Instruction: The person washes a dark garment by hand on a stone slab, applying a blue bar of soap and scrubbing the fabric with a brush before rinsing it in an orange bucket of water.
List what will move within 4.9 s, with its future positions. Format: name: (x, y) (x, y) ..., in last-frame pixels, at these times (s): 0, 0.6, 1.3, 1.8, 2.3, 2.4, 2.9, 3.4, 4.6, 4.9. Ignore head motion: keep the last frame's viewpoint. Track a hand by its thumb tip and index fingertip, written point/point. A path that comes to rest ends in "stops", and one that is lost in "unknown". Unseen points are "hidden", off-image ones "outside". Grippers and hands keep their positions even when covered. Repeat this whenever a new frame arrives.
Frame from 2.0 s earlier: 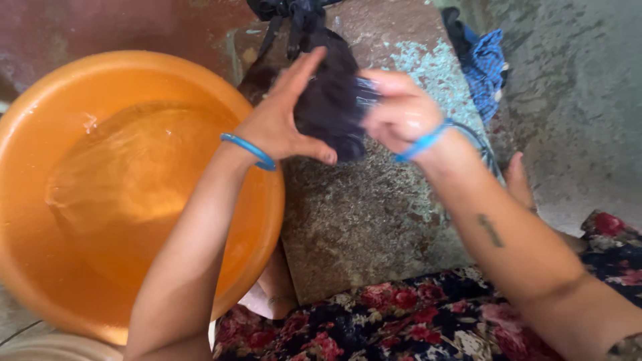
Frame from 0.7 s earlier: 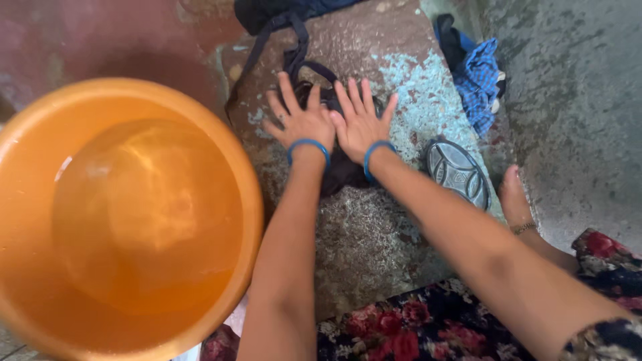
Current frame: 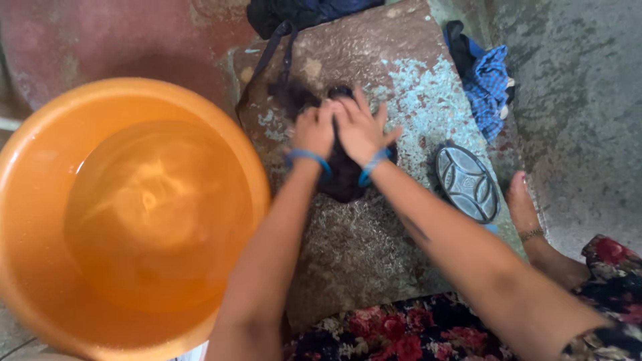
dark garment with straps: (341, 150) (347, 178) (339, 163) (335, 142) (345, 165) (349, 185) (344, 189) (341, 181) (351, 82) (346, 100)
left hand: (327, 107)/(321, 114) (328, 127)/(325, 126) (330, 116)/(310, 94) (331, 101)/(321, 91) (324, 136)/(329, 142) (343, 154)/(344, 157) (342, 176)/(327, 156) (324, 144)/(324, 149) (290, 52)/(269, 26) (128, 142)/(150, 147)
right hand: (337, 106)/(341, 98) (349, 120)/(343, 126) (340, 116)/(339, 106) (349, 108)/(344, 106) (336, 127)/(333, 122) (351, 137)/(349, 140) (341, 161)/(327, 147) (333, 130)/(335, 147) (369, 141)/(363, 137) (360, 160)/(346, 158)

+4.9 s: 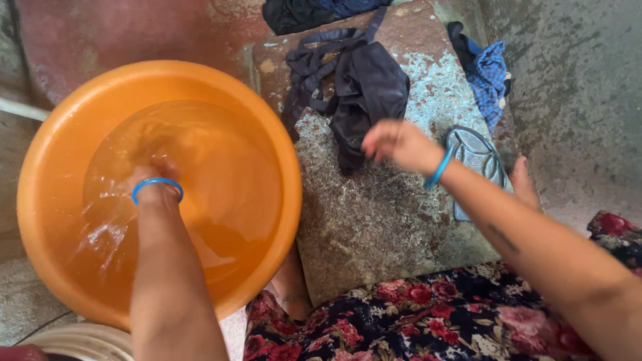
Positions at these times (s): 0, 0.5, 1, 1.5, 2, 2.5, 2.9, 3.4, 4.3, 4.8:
dark garment with straps: (359, 90) (357, 87) (351, 94) (352, 97) (358, 92) (401, 79) (344, 120) stops
left hand: (144, 133)/(164, 139) (290, 50)/(293, 47) (220, 97)/(246, 112) (167, 112)/(188, 119) (360, 121)/(345, 100) (358, 33)/(357, 6) (140, 126)/(151, 128) (265, 59)/(267, 63) (185, 96)/(194, 100) (348, 71)/(327, 57)
right hand: (372, 147)/(358, 145) (377, 53)/(373, 49) (397, 99)/(400, 96) (372, 152)/(381, 142) (377, 84)/(383, 70) outside (374, 100)/(364, 88) (347, 95)/(346, 86) (353, 155)/(356, 139) (353, 129)/(341, 117)

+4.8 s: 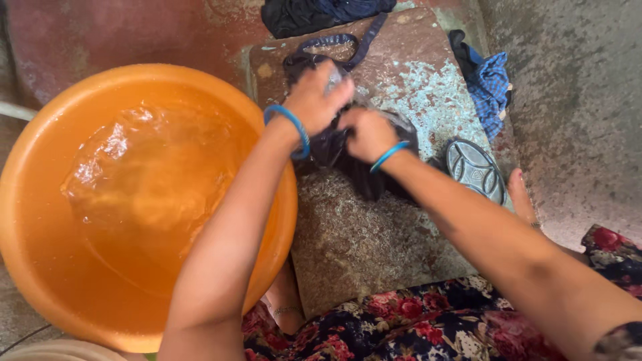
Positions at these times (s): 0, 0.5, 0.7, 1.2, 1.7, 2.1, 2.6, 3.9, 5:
dark garment with straps: (343, 130) (353, 124) (371, 135) (366, 156) (367, 181) (360, 148) (353, 141) (361, 192) (361, 193)
left hand: (348, 78)/(326, 62) (349, 85)/(314, 71) (375, 113)/(365, 123) (359, 110)/(353, 117) (369, 143)/(358, 141) (352, 116)/(339, 108) (346, 119)/(334, 105) (371, 189)/(357, 175) (357, 161)/(349, 155)
right hand: (351, 136)/(340, 124) (359, 136)/(366, 111) (385, 128)/(389, 113) (382, 108)/(368, 112) (368, 131)/(361, 117) (359, 108)/(359, 95) (362, 91)/(370, 86) (371, 180)/(370, 176) (365, 148)/(365, 153)

